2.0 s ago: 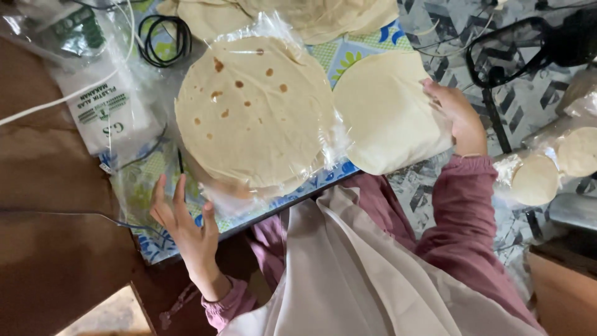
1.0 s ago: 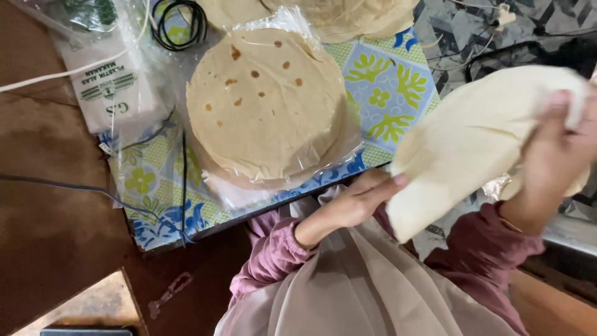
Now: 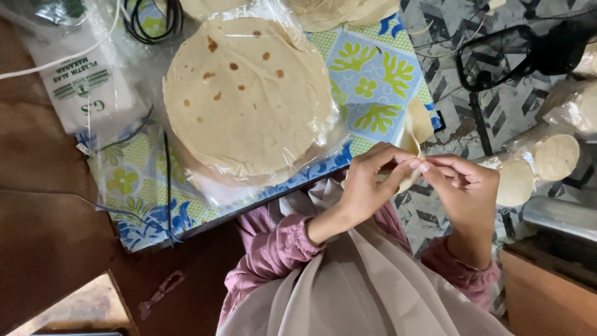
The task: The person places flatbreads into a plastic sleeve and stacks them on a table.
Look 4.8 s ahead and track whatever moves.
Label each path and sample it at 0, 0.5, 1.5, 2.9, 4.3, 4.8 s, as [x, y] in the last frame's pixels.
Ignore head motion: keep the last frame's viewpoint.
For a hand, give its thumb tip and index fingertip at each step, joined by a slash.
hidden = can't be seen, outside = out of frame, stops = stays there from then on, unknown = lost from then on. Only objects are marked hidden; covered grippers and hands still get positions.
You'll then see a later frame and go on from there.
thin round flatbread: [413, 140] [422, 144] [216, 173] [237, 137] [189, 141] [196, 136]
thin round flatbread: hidden [469, 123] [551, 176] [364, 125] stops
left hand: [414, 164]/[416, 157] [384, 151]/[390, 147] [289, 147]/[311, 141] [195, 125]/[171, 102] [260, 165]/[193, 118] [204, 170]/[177, 151]
right hand: [426, 168]/[427, 153] [514, 158]/[502, 152] outside/[513, 9] [305, 81]/[295, 61] [235, 135]/[219, 79] [279, 75]/[266, 59]

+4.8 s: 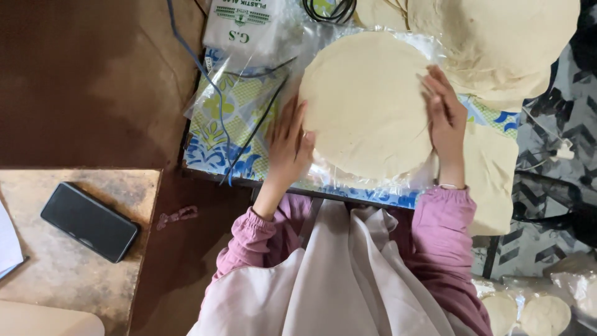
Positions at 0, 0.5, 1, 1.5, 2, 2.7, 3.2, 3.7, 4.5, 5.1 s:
clear plastic sheet: [238, 98] [231, 94] [251, 81] [363, 115] [363, 110] [378, 106] [365, 113] [361, 109] [369, 106] [363, 108]
clear plastic sheet: hidden hidden hidden hidden [185, 94] [198, 122] stops
left hand: [311, 133]/[302, 103] [256, 114]/[237, 97] [281, 121]/[258, 131] [285, 123]/[269, 137] [224, 98]/[193, 71] [321, 90]/[327, 78] [308, 69]/[288, 63] [309, 97]/[296, 77] [329, 96]/[327, 65] [334, 101]/[319, 65]
right hand: [426, 99]/[424, 80] [457, 94]/[455, 77] [397, 120]/[403, 95] [391, 136]/[392, 132] [429, 112]/[419, 107] [447, 101]/[456, 105] [417, 110]/[446, 80] [423, 116]/[421, 103] [426, 100]/[444, 69] [410, 100]/[429, 70]

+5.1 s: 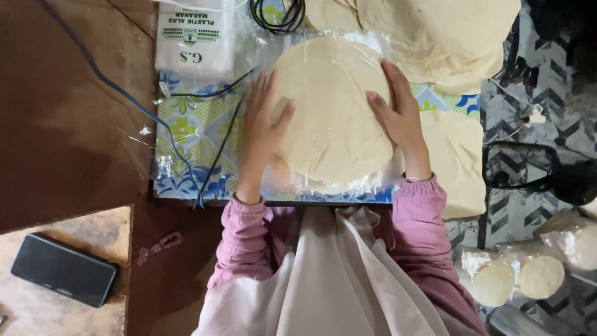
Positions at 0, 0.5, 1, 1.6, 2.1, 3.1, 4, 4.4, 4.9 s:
thin round flatbread: [446, 163] [446, 163] [445, 162] [428, 296] [361, 132] [330, 103] [347, 114] stops
clear plastic sheet: [160, 145] [160, 145] [170, 135] [135, 152] [135, 152] [135, 152] [222, 100] [361, 123] [331, 110]
left hand: [297, 107]/[276, 73] [250, 111]/[244, 90] [230, 120]/[227, 108] [395, 263]/[412, 206] [291, 102]/[301, 86] [311, 100]/[293, 66] [224, 122]/[231, 122] [286, 126]/[305, 123] [259, 81]/[257, 92]
right hand: [371, 95]/[384, 63] [463, 135]/[484, 121] [482, 171]/[476, 169] outside/[489, 328] [478, 82]/[488, 66] [359, 97]/[370, 61] [375, 126]/[397, 90] [398, 147]/[365, 95] [387, 134]/[390, 141]

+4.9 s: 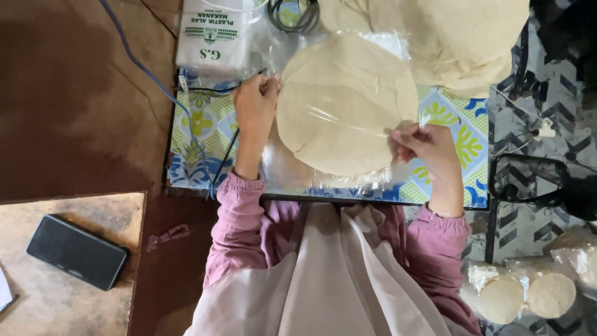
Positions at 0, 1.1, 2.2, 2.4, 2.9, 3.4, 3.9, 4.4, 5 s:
clear plastic sheet: [345, 107] [357, 102] [369, 115] stops
loose pile of flatbreads: [452, 33] [452, 33] [475, 24] [477, 17] [489, 19] [489, 11] [494, 17] [507, 59] [534, 137]
left hand: [277, 77]/[275, 89] [336, 86]/[325, 52] [258, 154]/[264, 161] [258, 154]/[264, 161] [258, 153]/[264, 161] [262, 151]/[267, 161] [263, 151]/[267, 162] [258, 151]/[262, 162] [257, 151]/[260, 161]
right hand: [399, 134]/[402, 141] [383, 85]/[399, 51] [526, 39]/[514, 43] [530, 32]/[522, 33] [532, 43]/[548, 42] outside outside [503, 25]/[513, 27] [500, 104]/[514, 107]

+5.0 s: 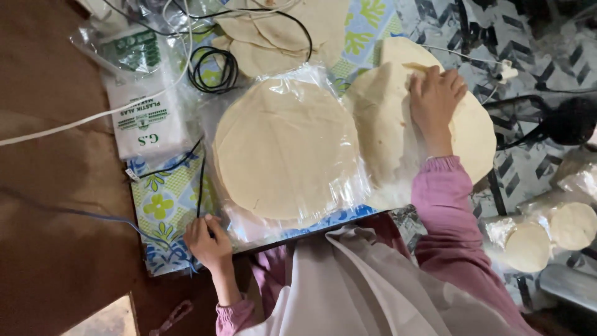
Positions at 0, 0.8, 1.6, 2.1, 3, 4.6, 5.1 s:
speckled round flatbread: hidden [420, 138] [424, 262] [474, 241] [491, 174] [419, 120] [417, 140]
left hand: [208, 215]/[217, 221] [199, 223]/[202, 221] [404, 294]/[403, 241] [399, 261]/[400, 231] [430, 211]/[434, 203] [399, 152]/[402, 143] [425, 177]/[378, 137]
right hand: [415, 79]/[429, 76] [440, 113]/[447, 115] [473, 302]/[472, 282] [520, 193]/[511, 197] [521, 123]/[530, 99] [429, 118]/[420, 118] unknown

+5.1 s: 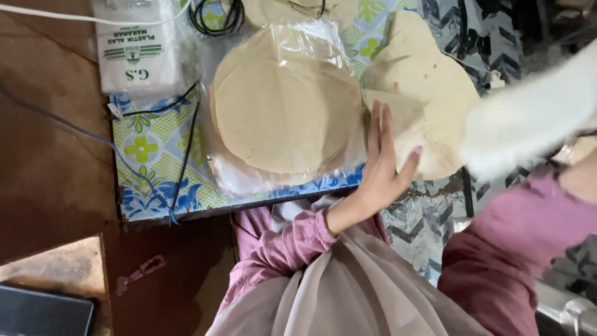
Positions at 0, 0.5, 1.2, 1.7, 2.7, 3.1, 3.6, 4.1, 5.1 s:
speckled round flatbread: [417, 117] [412, 137] [299, 105] [295, 97] [298, 106] stops
clear plastic sheet: hidden hidden hidden hidden [148, 67] [150, 62] [153, 71] [162, 84] [231, 167]
left hand: [418, 154]/[380, 107] [315, 143]/[316, 135] [237, 89]/[226, 79] [263, 101]/[240, 75] [157, 85]/[148, 79] [147, 69]/[142, 68] [190, 75]/[158, 54] [192, 69]/[164, 51] [255, 179]/[247, 175]

